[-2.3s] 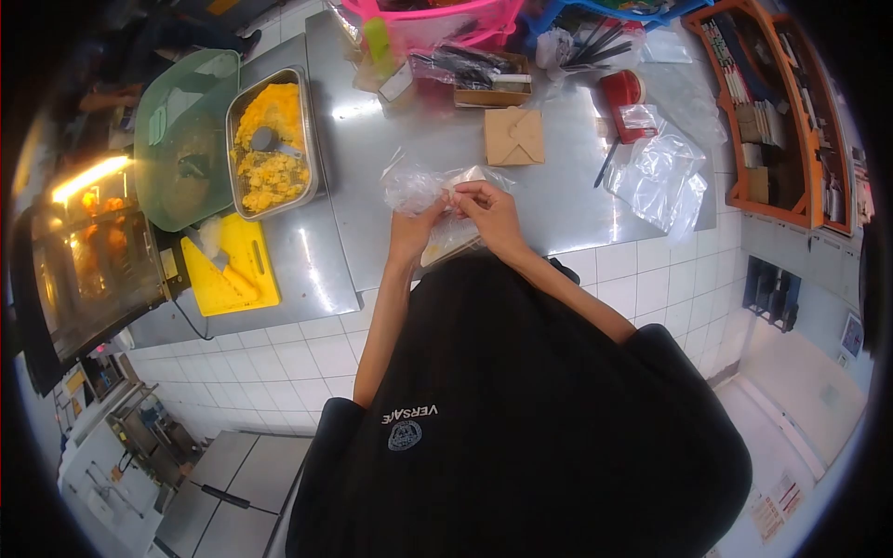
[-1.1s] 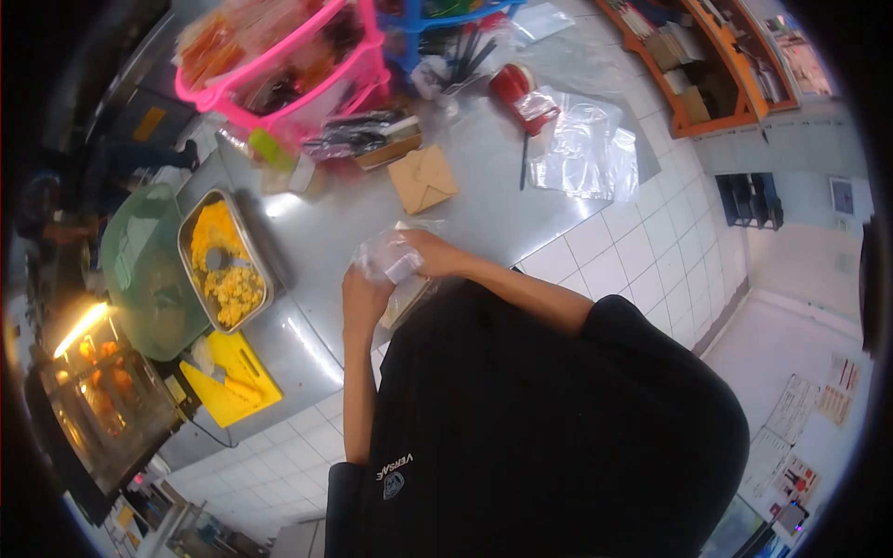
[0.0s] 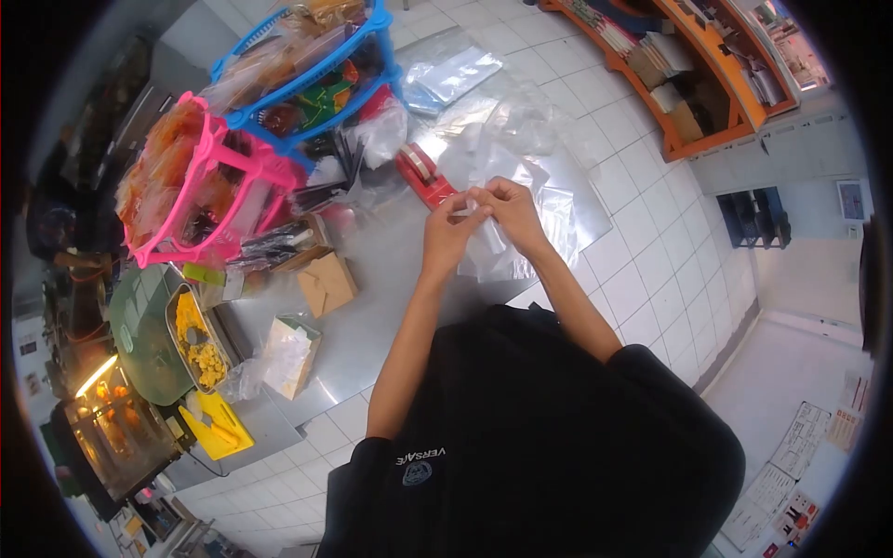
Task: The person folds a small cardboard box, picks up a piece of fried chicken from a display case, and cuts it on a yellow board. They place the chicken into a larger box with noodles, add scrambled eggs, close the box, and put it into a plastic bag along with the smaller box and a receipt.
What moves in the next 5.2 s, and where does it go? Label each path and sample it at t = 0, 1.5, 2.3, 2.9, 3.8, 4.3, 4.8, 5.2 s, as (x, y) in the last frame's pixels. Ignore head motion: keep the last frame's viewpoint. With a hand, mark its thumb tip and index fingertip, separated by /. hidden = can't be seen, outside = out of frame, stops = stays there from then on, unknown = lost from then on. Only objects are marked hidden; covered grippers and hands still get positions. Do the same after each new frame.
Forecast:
small brown cardboard box: (326, 285) (326, 285) (326, 285) (326, 285) (313, 337) (314, 348) (316, 359) (316, 359)
clear plastic bag: (488, 230) (467, 251) (319, 369) (333, 361) (325, 383) (312, 383) (308, 370) (275, 370)
left hand: (483, 209)/(476, 201) (411, 297)/(405, 304) (279, 396)/(278, 393) (298, 389)/(303, 384) (309, 393)/(290, 357) (307, 394)/(280, 364) (278, 394)/(246, 372) (267, 410)/(236, 378)
right hand: (478, 193)/(476, 199) (502, 178)/(499, 172) (390, 376)/(372, 383) (323, 298)/(339, 266) (314, 352)/(318, 306) (342, 357)/(347, 316) (330, 365)/(338, 335) (263, 238)/(263, 223)

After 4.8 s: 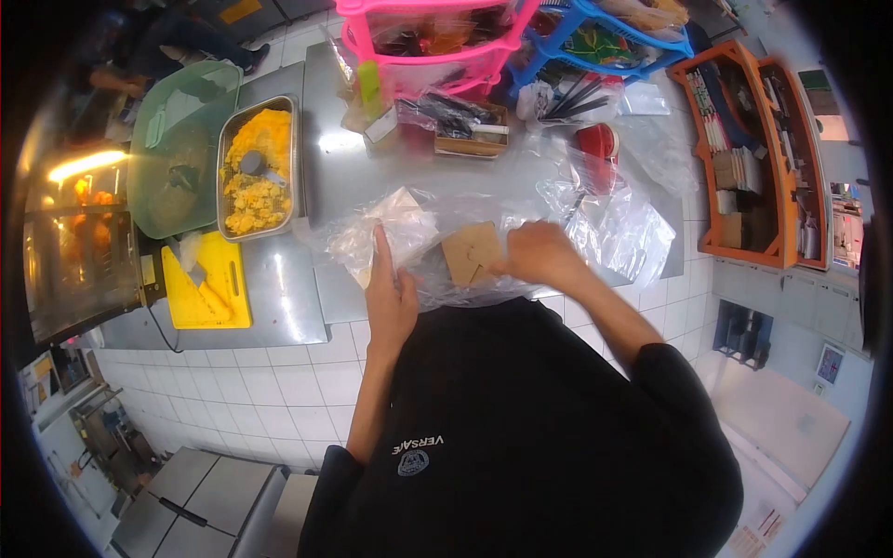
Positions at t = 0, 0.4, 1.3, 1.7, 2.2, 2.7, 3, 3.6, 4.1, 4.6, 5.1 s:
small brown cardboard box: (473, 254) (473, 254) (473, 254) (473, 254) (473, 254) (473, 254) (473, 254) (494, 284) hidden hidden hidden
clear plastic bag: (467, 259) (462, 238) (457, 250) (464, 248) (462, 260) (482, 269) (479, 268) (508, 282) (491, 282) (464, 279) (451, 271)
wrapped black plastic utensil: hidden hidden (453, 90) (455, 85) (449, 217) (466, 245) (478, 265) (510, 319) hidden hidden hidden
left hand: (401, 272)/(377, 225) (397, 285)/(384, 225) (409, 269)/(401, 221) (405, 259)/(395, 209) (412, 263)/(407, 199) (442, 273)/(455, 208) (446, 279)/(454, 210) (467, 333)/(475, 257) (502, 332)/(505, 241) (497, 280)/(490, 240) (503, 277)/(495, 256)
right hand: (494, 265)/(511, 239) (461, 103)/(464, 91) (445, 111)/(461, 107) (459, 105)/(462, 110) (461, 226)/(452, 220) (451, 252)/(455, 238) (467, 252)/(475, 243) (585, 279)/(583, 255) (518, 297)/(507, 265) (474, 303)/(469, 268) (462, 289)/(462, 271)

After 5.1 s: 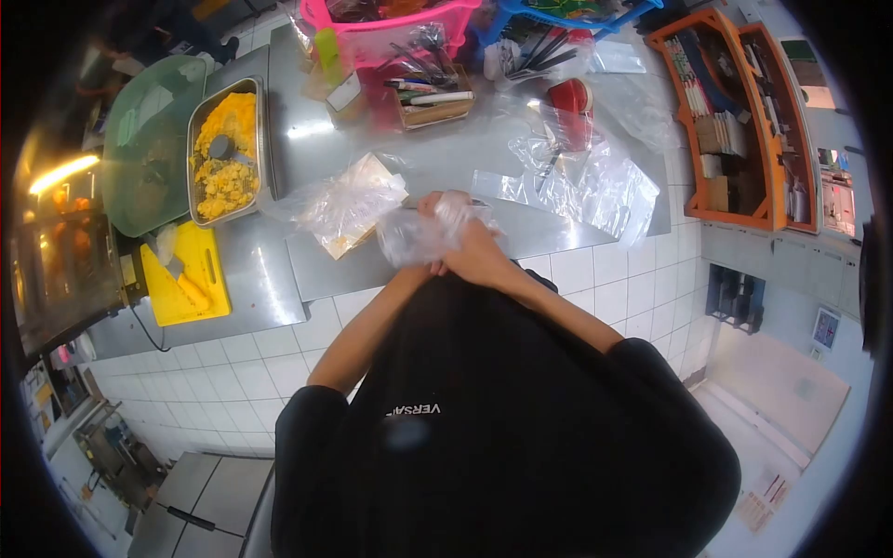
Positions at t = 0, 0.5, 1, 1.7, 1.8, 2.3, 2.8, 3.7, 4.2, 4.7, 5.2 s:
small brown cardboard box: hidden hidden (471, 218) hidden hidden hidden hidden (491, 229) (491, 227) stops
clear plastic bag: (423, 232) (435, 205) (454, 160) (488, 251) (493, 239) (469, 222) (464, 219) (487, 187) (492, 197) (472, 202) (471, 183)
left hand: (478, 235)/(469, 213) (476, 202)/(483, 203) (480, 174)/(473, 157) (487, 236)/(490, 227) (487, 235)/(491, 221) (480, 225)/(480, 207) (478, 224)/(476, 199) (503, 209)/(493, 205) (490, 224)/(489, 206) (486, 222)/(483, 207) (501, 194)/(487, 184)
right hand: (435, 248)/(434, 231) (457, 240)/(456, 195) (525, 237)/(536, 184) (504, 206)/(502, 240) (534, 165)/(529, 196) (514, 43)/(509, 40) (516, 42)/(512, 41) (540, 236)/(535, 239) (488, 242)/(488, 238) (495, 211)/(478, 207) (512, 204)/(509, 203)

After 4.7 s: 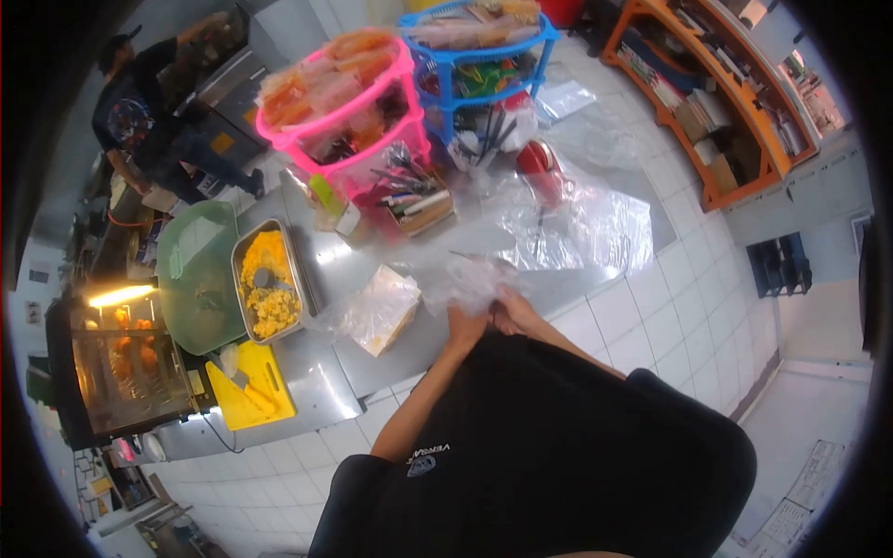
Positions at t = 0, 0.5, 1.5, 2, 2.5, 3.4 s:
small brown cardboard box: (492, 297) (490, 295) (491, 294) hidden hidden (602, 257)
large white food box in a clear bag: (380, 310) (380, 310) (380, 310) (380, 310) (380, 310) (400, 308)
clear plastic bag: (472, 283) (462, 268) (460, 270) (464, 265) (492, 274) (619, 260)
left hand: (488, 296)/(483, 284) (486, 269)/(476, 264) (482, 270)/(477, 262) (486, 278)/(481, 269) (498, 279)/(494, 263) (383, 305)/(369, 308)
right hand: (492, 284)/(480, 285) (501, 274)/(500, 274) (492, 269)/(487, 262) (495, 271)/(493, 264) (509, 267)/(500, 252) (642, 278)/(634, 257)

